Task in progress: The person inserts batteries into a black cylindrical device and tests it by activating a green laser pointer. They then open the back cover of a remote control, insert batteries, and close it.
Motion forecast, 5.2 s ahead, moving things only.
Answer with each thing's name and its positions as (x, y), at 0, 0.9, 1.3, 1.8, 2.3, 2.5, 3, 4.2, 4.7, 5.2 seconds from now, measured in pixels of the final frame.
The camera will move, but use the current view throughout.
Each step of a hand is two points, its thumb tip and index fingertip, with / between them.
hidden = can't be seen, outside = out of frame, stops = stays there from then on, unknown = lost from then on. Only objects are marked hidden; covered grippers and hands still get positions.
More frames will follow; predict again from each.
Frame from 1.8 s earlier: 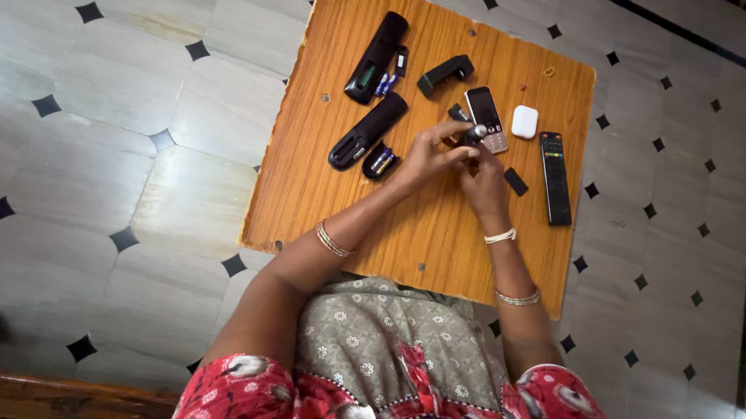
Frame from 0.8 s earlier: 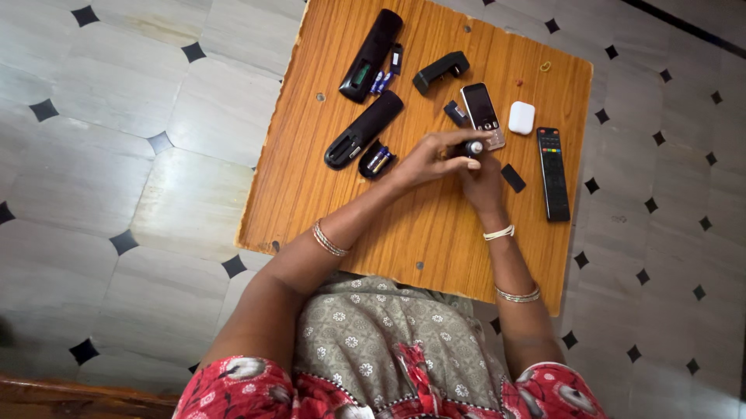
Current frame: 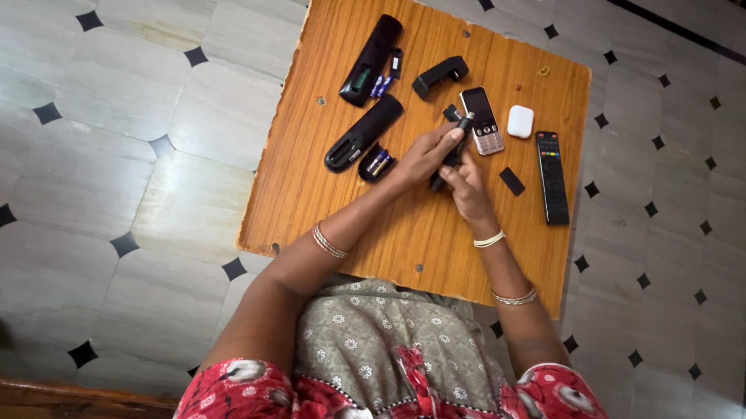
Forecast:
black cylindrical laser pointer: (451, 154) (488, 155) (490, 162) (489, 164) (491, 163) (490, 164) (492, 165) (480, 177) (464, 187) (458, 192)
left hand: (459, 132)/(467, 133) (471, 183)/(453, 181) (465, 202)/(462, 193) (463, 203)/(461, 192) (463, 203)/(461, 191) (463, 203)/(461, 192) (465, 203)/(464, 193) (466, 196)/(455, 198) (458, 161)/(459, 160) (447, 156)/(452, 166)
right hand: (442, 166)/(448, 135) (511, 141)/(493, 124) (516, 142)/(491, 136) (517, 141)/(493, 133) (520, 142)/(495, 136) (521, 142)/(496, 137) (522, 144)/(498, 139) (494, 153)/(476, 151) (463, 159)/(452, 157) (464, 159)/(451, 157)

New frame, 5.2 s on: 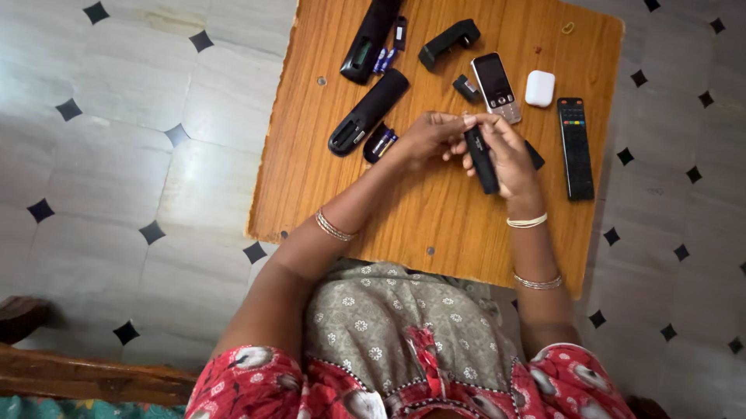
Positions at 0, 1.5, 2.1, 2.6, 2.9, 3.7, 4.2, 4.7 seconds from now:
black cylindrical laser pointer: (481, 159) (504, 177) (507, 175) (512, 170) (514, 170) (563, 171) (539, 169) (522, 164)
left hand: (469, 118)/(475, 130) (493, 226)/(477, 213) (491, 227)/(473, 215) (490, 245)/(470, 230) (497, 260)/(475, 246) stops
right hand: (489, 121)/(474, 119) (468, 169)/(475, 165) (474, 164)/(479, 158) (479, 161)/(485, 156) (481, 160)/(487, 157) (532, 162)/(538, 161) (508, 162)/(514, 161) (495, 160)/(500, 159)

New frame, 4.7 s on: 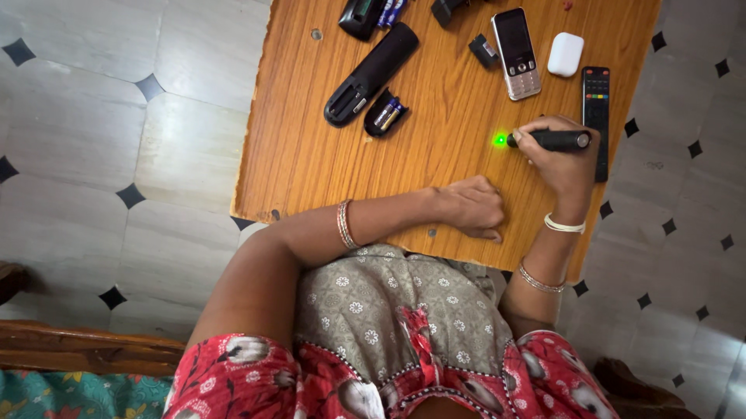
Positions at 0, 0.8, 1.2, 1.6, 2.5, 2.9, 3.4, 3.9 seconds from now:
black cylindrical laser pointer: (550, 141) (550, 137) (554, 136) (561, 136) (575, 135) (573, 136) (572, 135) (622, 137)
left hand: (498, 241)/(475, 224) (500, 240)/(484, 226) (501, 240)/(482, 223) (500, 241)/(483, 224) (501, 240)/(476, 218) (502, 239)/(480, 220) (502, 238)/(476, 217) (497, 230)/(470, 208)
right hand: (519, 132)/(524, 131) (518, 127)/(523, 128) (522, 126)/(525, 128) (529, 124)/(533, 127) (542, 121)/(547, 122) (539, 123)/(546, 122) (540, 121)/(546, 120) (604, 114)/(611, 112)

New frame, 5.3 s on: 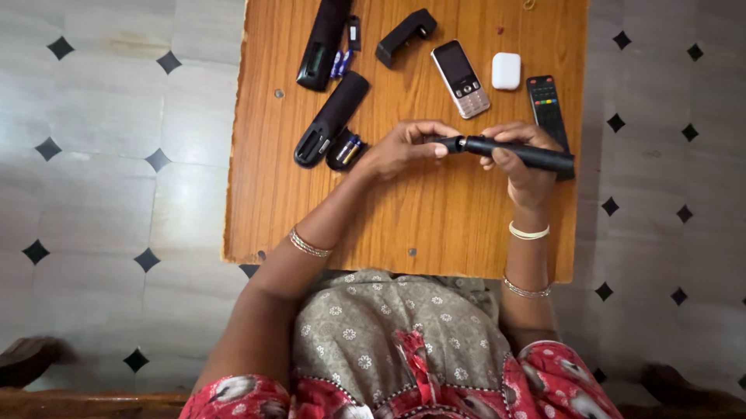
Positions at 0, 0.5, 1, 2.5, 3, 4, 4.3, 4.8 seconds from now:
black cylindrical laser pointer: (516, 152) (507, 158) (501, 161) (500, 145) (506, 136) stops
black laser pointer cap with label: (443, 145) (441, 142) (442, 144) (442, 134) (456, 139) (446, 128) (450, 136) (446, 131)
left hand: (447, 149)/(457, 137) (444, 147)/(453, 136) (442, 146)/(449, 136) (452, 143)/(454, 127) (456, 149)/(454, 140) (448, 131)/(453, 119) (446, 123)/(446, 137) (453, 136)/(453, 128)
right hand: (498, 145)/(501, 136) (483, 153)/(488, 144) (475, 158)/(481, 150) (486, 151)/(494, 129) (500, 131)/(501, 127) (487, 147)/(502, 130) (485, 148)/(501, 131) (488, 142)/(503, 128)

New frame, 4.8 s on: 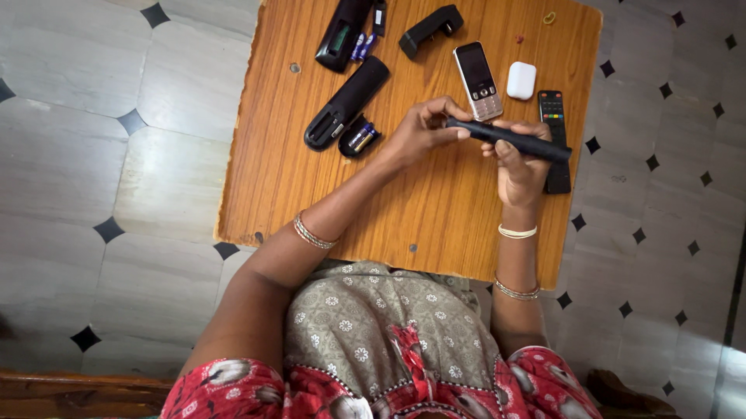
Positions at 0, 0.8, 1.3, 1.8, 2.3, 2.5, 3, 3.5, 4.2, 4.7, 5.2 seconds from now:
black cylindrical laser pointer: (520, 142) (512, 148) (513, 144) (521, 141) (523, 141) (521, 140) (511, 144) (518, 142) (512, 146) (513, 148) (497, 149)
left hand: (466, 131)/(467, 124) (469, 111)/(459, 124) (468, 120)/(463, 114) (461, 110)/(472, 91) (461, 113)/(473, 90) (458, 109)/(469, 88) (466, 124)/(467, 107) (471, 126)/(469, 78) (460, 107)/(464, 103) (464, 114)/(465, 89) (456, 103)/(464, 94)
right hand: (501, 142)/(517, 130) (490, 148)/(508, 135) (490, 144)/(508, 131) (499, 141)/(515, 127) (501, 139)/(517, 125) (498, 139)/(515, 126) (486, 143)/(503, 131) (496, 144)/(510, 131) (485, 143)/(499, 133) (484, 145)/(496, 136) (466, 146)/(474, 135)

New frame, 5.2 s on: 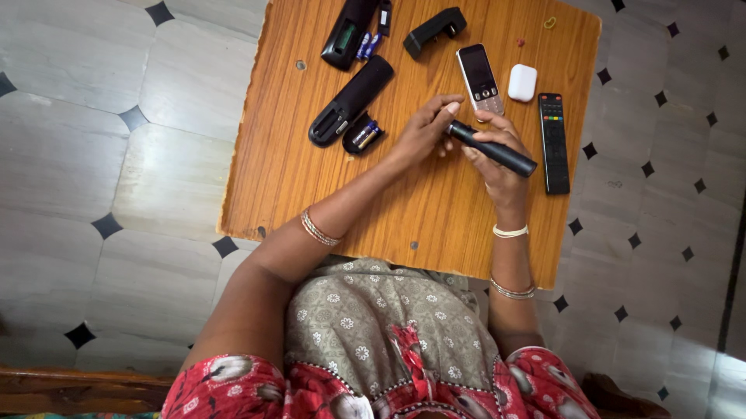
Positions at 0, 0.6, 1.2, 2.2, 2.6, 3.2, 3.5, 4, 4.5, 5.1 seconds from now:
black cylindrical laser pointer: (497, 151) (491, 151) (506, 143) (544, 132) (535, 136) (600, 148) outside outside outside outside
black laser pointer cap with label: (456, 129) (448, 124) (466, 114) (490, 123) (485, 131) (551, 98) (741, 80) outside outside outside
left hand: (455, 106)/(462, 98) (437, 90)/(438, 80) (449, 121)/(454, 149) (480, 215)/(471, 208) (479, 214)/(469, 206) (478, 214)/(472, 207) (479, 216)/(475, 208) (477, 222)/(475, 213) (472, 220)/(472, 210) (472, 218)/(468, 208)
right hand: (466, 148)/(474, 137) (465, 148)/(474, 138) (483, 136)/(492, 131) (517, 130)/(525, 121) (508, 134)/(513, 125) (575, 132)/(599, 131) (729, 172)/outside outside outside outside

